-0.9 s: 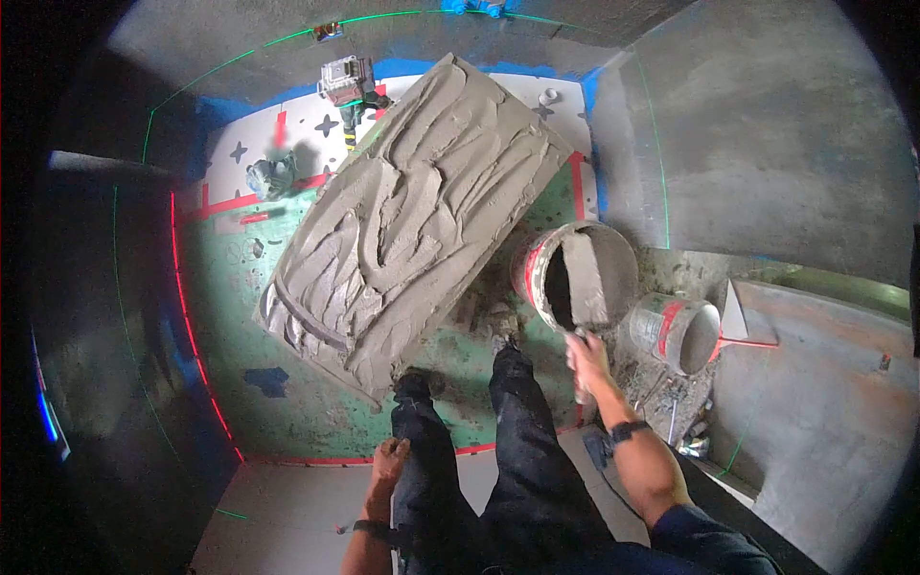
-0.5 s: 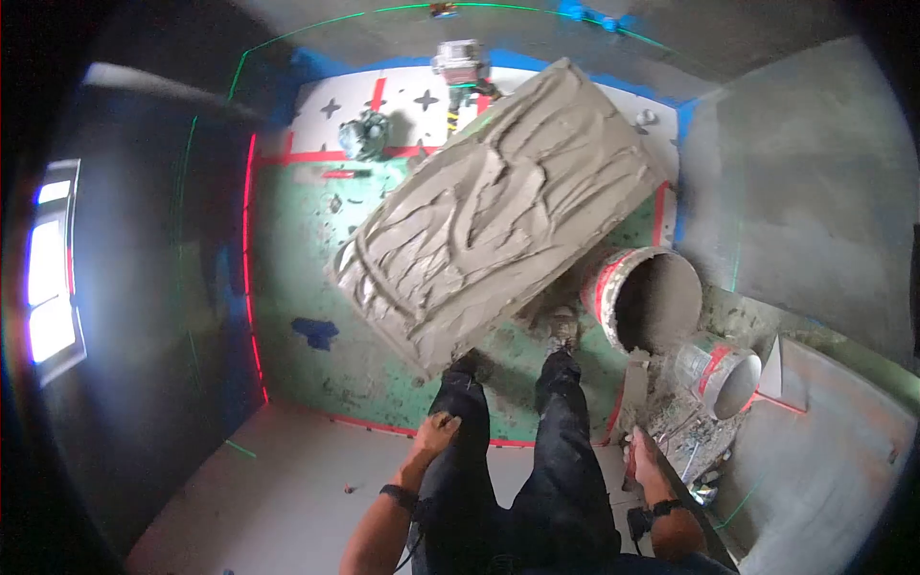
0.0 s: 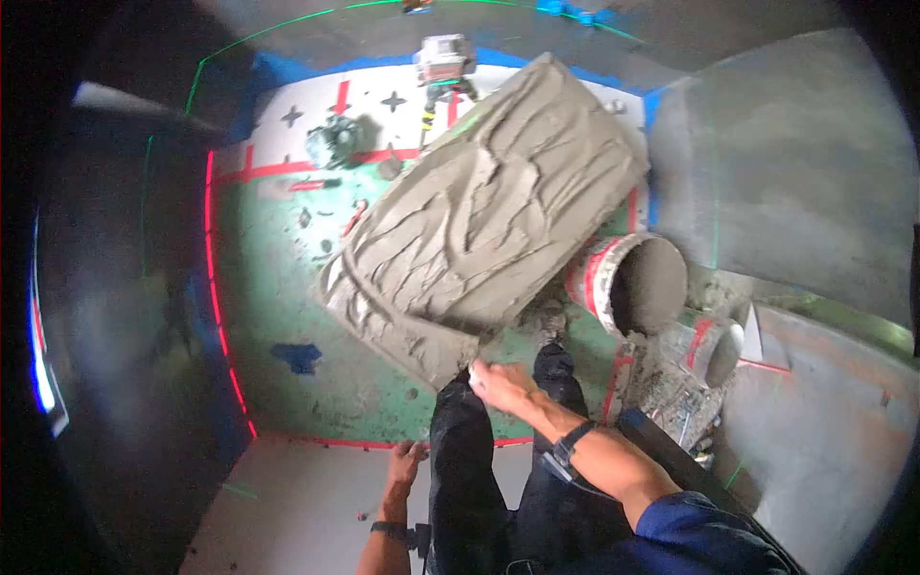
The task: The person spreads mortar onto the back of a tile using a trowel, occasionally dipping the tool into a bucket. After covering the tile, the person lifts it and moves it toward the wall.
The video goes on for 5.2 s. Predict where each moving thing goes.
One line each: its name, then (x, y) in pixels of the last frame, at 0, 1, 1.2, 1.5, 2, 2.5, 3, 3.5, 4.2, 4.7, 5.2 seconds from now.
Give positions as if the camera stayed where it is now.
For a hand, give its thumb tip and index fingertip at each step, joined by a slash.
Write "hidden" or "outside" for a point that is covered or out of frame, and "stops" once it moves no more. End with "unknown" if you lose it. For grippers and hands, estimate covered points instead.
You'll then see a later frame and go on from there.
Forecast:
red-handled trowel: (454, 351) (622, 238) (666, 198) (608, 194) (594, 162) (641, 138) (638, 191) (554, 308) (658, 375) (508, 366) (484, 368)
left hand: (420, 442)/(422, 450) (456, 419)/(453, 426) (464, 419)/(462, 424) (516, 395)/(508, 401) (463, 412)/(462, 418) (551, 371)/(547, 382) (523, 412)/(523, 418) (507, 437)/(509, 441) (502, 430)/(502, 432) (512, 443)/(514, 451) (501, 453)/(504, 458)
right hand: (482, 379)/(490, 368) (640, 280)/(646, 268) (673, 222)/(673, 223) (630, 214)/(617, 229) (619, 184)/(623, 176) (660, 130)/(671, 145) (657, 209)/(658, 211) (590, 308)/(589, 330) (677, 386)/(675, 399) (536, 383)/(538, 395) (519, 388)/(527, 374)

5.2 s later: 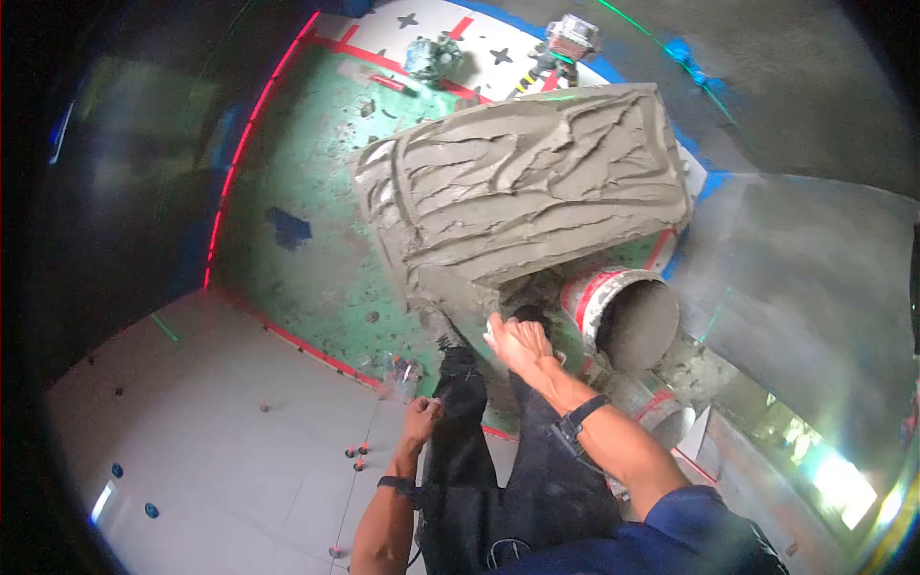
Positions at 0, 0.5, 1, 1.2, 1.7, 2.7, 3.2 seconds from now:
red-handled trowel: (471, 302) (668, 278) (626, 365) (622, 366) (631, 348) hidden hidden
large rectangular mortar-covered tile: (522, 190) (522, 190) (522, 190) (522, 190) (522, 190) (521, 191) (536, 222)
left hand: (438, 401)/(438, 408) (447, 389)/(447, 395) (458, 360)/(458, 359) (439, 349)/(438, 354) (415, 337)/(414, 343) (391, 287)/(399, 284) (381, 290)/(391, 302)
right hand: (495, 336)/(508, 327) (664, 317)/(677, 316) (622, 390)/(620, 392) (623, 398)/(624, 398) (639, 418)/(639, 393) (690, 182)/(687, 193) (704, 177)/(702, 190)

